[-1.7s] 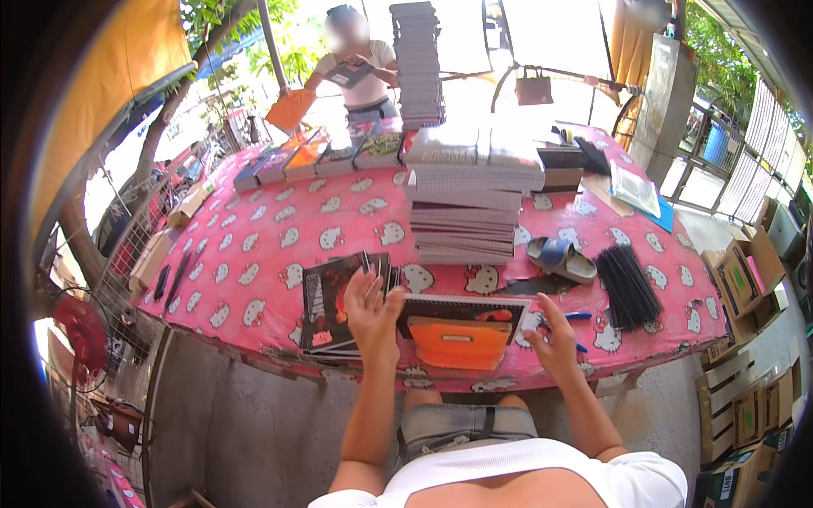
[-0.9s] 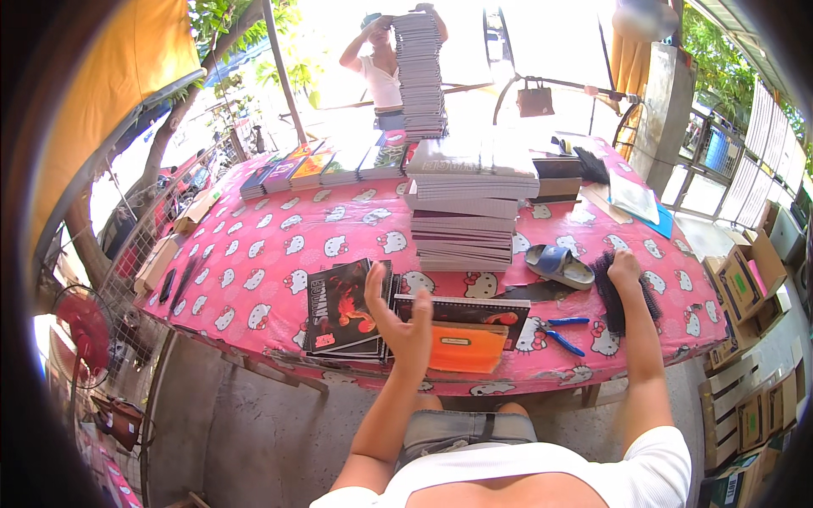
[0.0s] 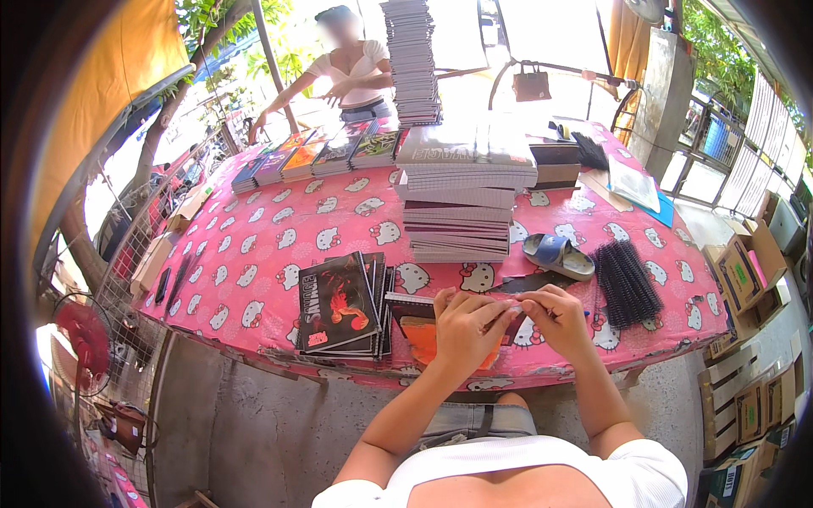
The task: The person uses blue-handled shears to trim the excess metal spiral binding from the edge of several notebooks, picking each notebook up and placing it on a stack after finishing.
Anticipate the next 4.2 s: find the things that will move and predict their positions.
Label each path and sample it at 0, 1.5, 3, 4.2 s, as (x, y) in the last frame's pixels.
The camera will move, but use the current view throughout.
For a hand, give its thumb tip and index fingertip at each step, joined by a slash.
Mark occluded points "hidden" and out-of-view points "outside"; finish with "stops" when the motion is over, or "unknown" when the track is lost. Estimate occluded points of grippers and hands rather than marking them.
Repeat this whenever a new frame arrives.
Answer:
left hand: (512, 313)/(504, 306) (520, 316)/(508, 308) (503, 314)/(495, 307) (504, 310)/(496, 292)
right hand: (522, 307)/(522, 295) (532, 317)/(537, 313) (522, 301)/(527, 300) (521, 303)/(520, 298)

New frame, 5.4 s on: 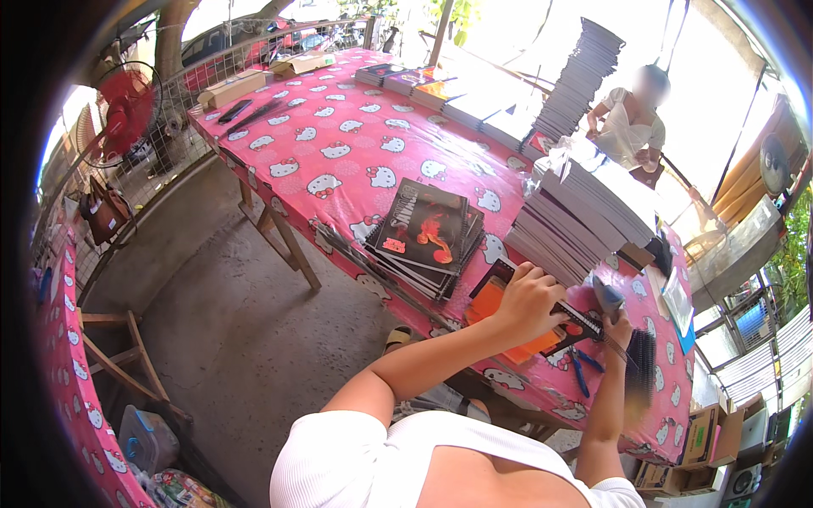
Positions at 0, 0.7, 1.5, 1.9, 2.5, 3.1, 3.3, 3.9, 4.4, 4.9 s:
black notebook with flame cover: (559, 323) (562, 324) (554, 319) (553, 311) (544, 304) stops
blue slide sandal: (608, 297) (643, 318) (574, 288) (580, 277) (589, 259) (636, 278) (677, 280) (609, 302) stops
black spiral binding coil: (592, 329) (600, 331) (583, 323) (570, 307) hidden hidden hidden hidden hidden hidden
left hand: (565, 318)/(563, 302) (570, 318)/(568, 300) (563, 311)/(561, 268) (536, 292)/(530, 270) (516, 270)/(514, 250) (513, 254)/(516, 251) (523, 260)/(523, 254) (537, 270)/(537, 262) (532, 282)/(535, 271) (550, 288)/(550, 278)
right hand: (604, 320)/(618, 315) (606, 321)/(615, 298) (580, 303)/(584, 281) (574, 289)/(574, 270) (554, 282)/(554, 258) (620, 282)/(632, 266) (648, 293)/(662, 297) (549, 282)/(562, 257) (540, 280)/(550, 268) (543, 281)/(564, 261)

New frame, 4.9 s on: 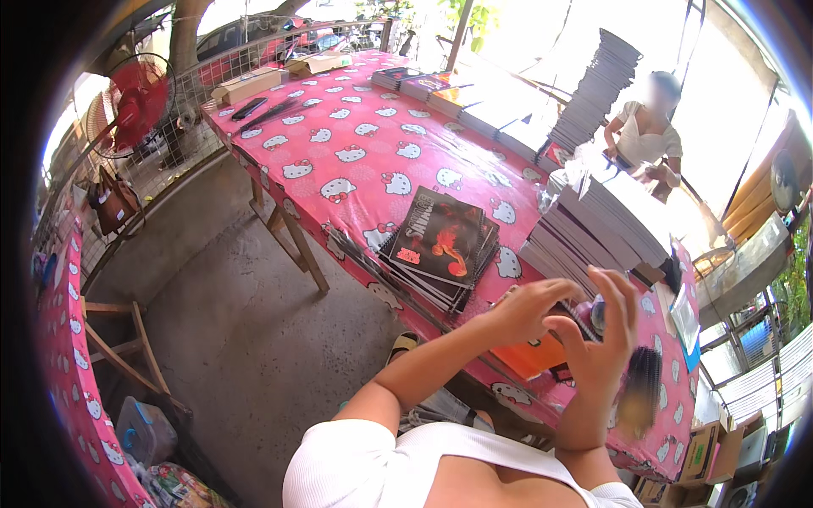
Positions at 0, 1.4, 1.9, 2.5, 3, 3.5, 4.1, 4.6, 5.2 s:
black notebook with flame cover: (559, 320) (554, 312) (547, 309) (529, 288) (541, 302) (541, 302) (541, 302) (529, 287) (524, 287)
black spiral binding coil: hidden hidden hidden (617, 334) (574, 358) (618, 410) (611, 372) (604, 342) (607, 348)
left hand: (568, 307)/(570, 298) (543, 278)/(532, 239) (517, 251)/(513, 239) (587, 337)/(607, 302) (528, 405)/(556, 398) (559, 401)/(573, 403) (619, 425)/(631, 400) (588, 337)/(593, 323) (591, 336)/(587, 320)
right hand: (566, 302)/(588, 283) (555, 355)/(576, 334) (643, 349)/(646, 353) (614, 335)/(621, 327) (600, 336)/(608, 331) (609, 409)/(621, 397) (661, 441)/(664, 443) (602, 351)/(612, 338) (596, 351)/(603, 338)

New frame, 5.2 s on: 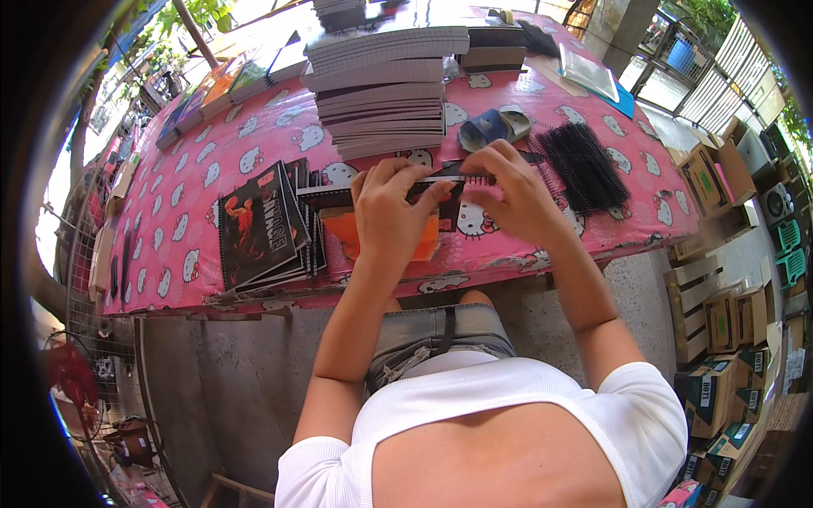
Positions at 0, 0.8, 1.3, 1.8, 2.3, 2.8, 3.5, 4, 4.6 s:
black notebook with flame cover: (349, 198) (361, 208) (365, 207) (402, 196) (402, 196) (400, 199) (394, 189) (274, 184) (363, 210)
blue slide sandal: (493, 128) (493, 128) (475, 149) (497, 137) (475, 121) (447, 130) (373, 148) (427, 169) (427, 169)
blue-handled shears: (514, 214) (514, 214) (514, 214) (514, 214) (514, 214) (514, 214) (514, 214) (504, 212) (451, 265)
black spiral binding coil: (476, 180) (478, 195) (457, 193) (483, 187) (493, 177) (445, 180) (401, 170) (273, 170) (419, 206)
left hand: (444, 184)/(427, 173) (435, 203)/(422, 190) (430, 201)/(407, 183) (433, 197)/(410, 185) (409, 193)/(377, 172) (366, 191)/(338, 178) (332, 194)/(322, 176) (241, 256)/(218, 260) (408, 253)/(403, 249)
right hand: (467, 193)/(464, 174) (484, 177)/(470, 156) (497, 170)/(490, 137) (491, 159)/(481, 134) (461, 159)/(451, 140) (429, 162)/(409, 133) (405, 169)/(383, 151) (509, 220)/(513, 187) (449, 280)/(452, 245)

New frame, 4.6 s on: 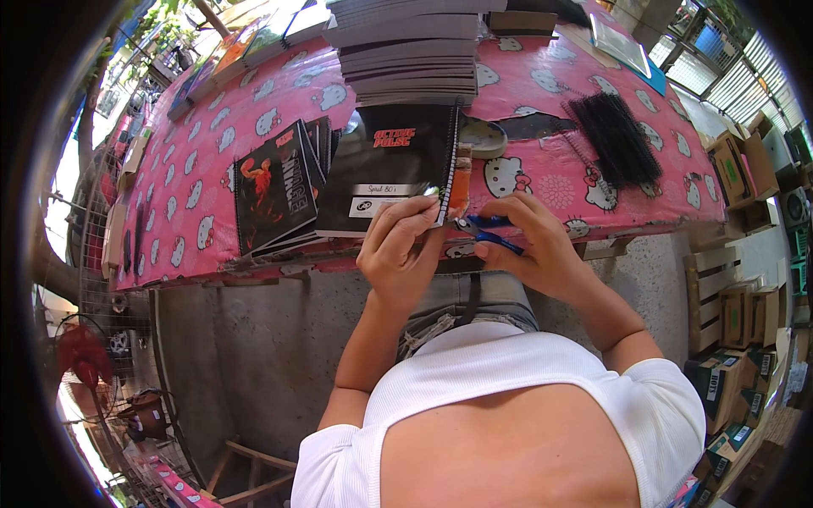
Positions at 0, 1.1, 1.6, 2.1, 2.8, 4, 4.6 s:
black notebook with flame cover: (391, 168) (277, 165) (278, 177) stops
black notebook with flame cover: hidden outside (424, 104) (405, 157) (386, 152) (374, 159) (426, 154)
blue-handled shears: (488, 229) (536, 187) stops
black spiral binding coil: (451, 165) hidden hidden hidden (242, 196) stops
left hand: (439, 214)/(435, 210) (304, 158)/(296, 135) (353, 124)/(335, 103) (325, 150)/(323, 137) (481, 145)/(473, 127) (481, 152)/(478, 140) (470, 148)/(453, 134)
right hand: (482, 245)/(487, 208) (424, 0)/outside (504, 150)/(502, 133) (490, 185)/(503, 138) (516, 146)/(514, 124) (513, 149)/(505, 136) (504, 144)/(508, 129)

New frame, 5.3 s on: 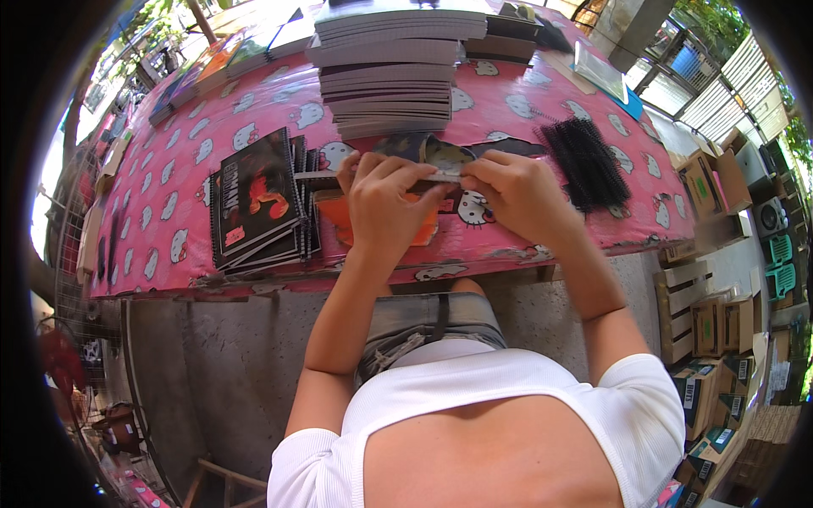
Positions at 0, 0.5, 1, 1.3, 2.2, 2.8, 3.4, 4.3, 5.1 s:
black notebook with flame cover: (368, 185) (407, 186) (413, 182) (412, 180) (407, 170) (339, 188) (373, 190) (239, 200) (239, 200)
blue slide sandal: (426, 152) (432, 152) (479, 129) (450, 135) (374, 127) (456, 161) stops
blue-handled shears: (508, 212) (508, 212) (508, 212) (508, 212) (508, 212) (499, 213) (463, 283) (508, 215) (508, 215)
black spiral binding coil: (460, 179) (517, 201) (509, 181) (472, 175) (404, 157) (410, 185) (436, 197) (212, 217) (212, 217)
left hand: (440, 184)/(427, 170) (437, 193)/(418, 172) (439, 181)/(414, 152) (389, 176)/(361, 150) (342, 169)/(317, 143) (409, 264)/(407, 242) (413, 250)/(411, 246) (250, 145)/(278, 130) (324, 22)/(321, 17)
right hand: (472, 178)/(475, 161) (468, 171)/(469, 151) (490, 157)/(481, 126) (459, 152)/(438, 118) (407, 149)/(388, 121) (503, 223)/(505, 194) (463, 265)/(454, 250) (398, 34)/(381, 26) (470, 33)/(488, 10)

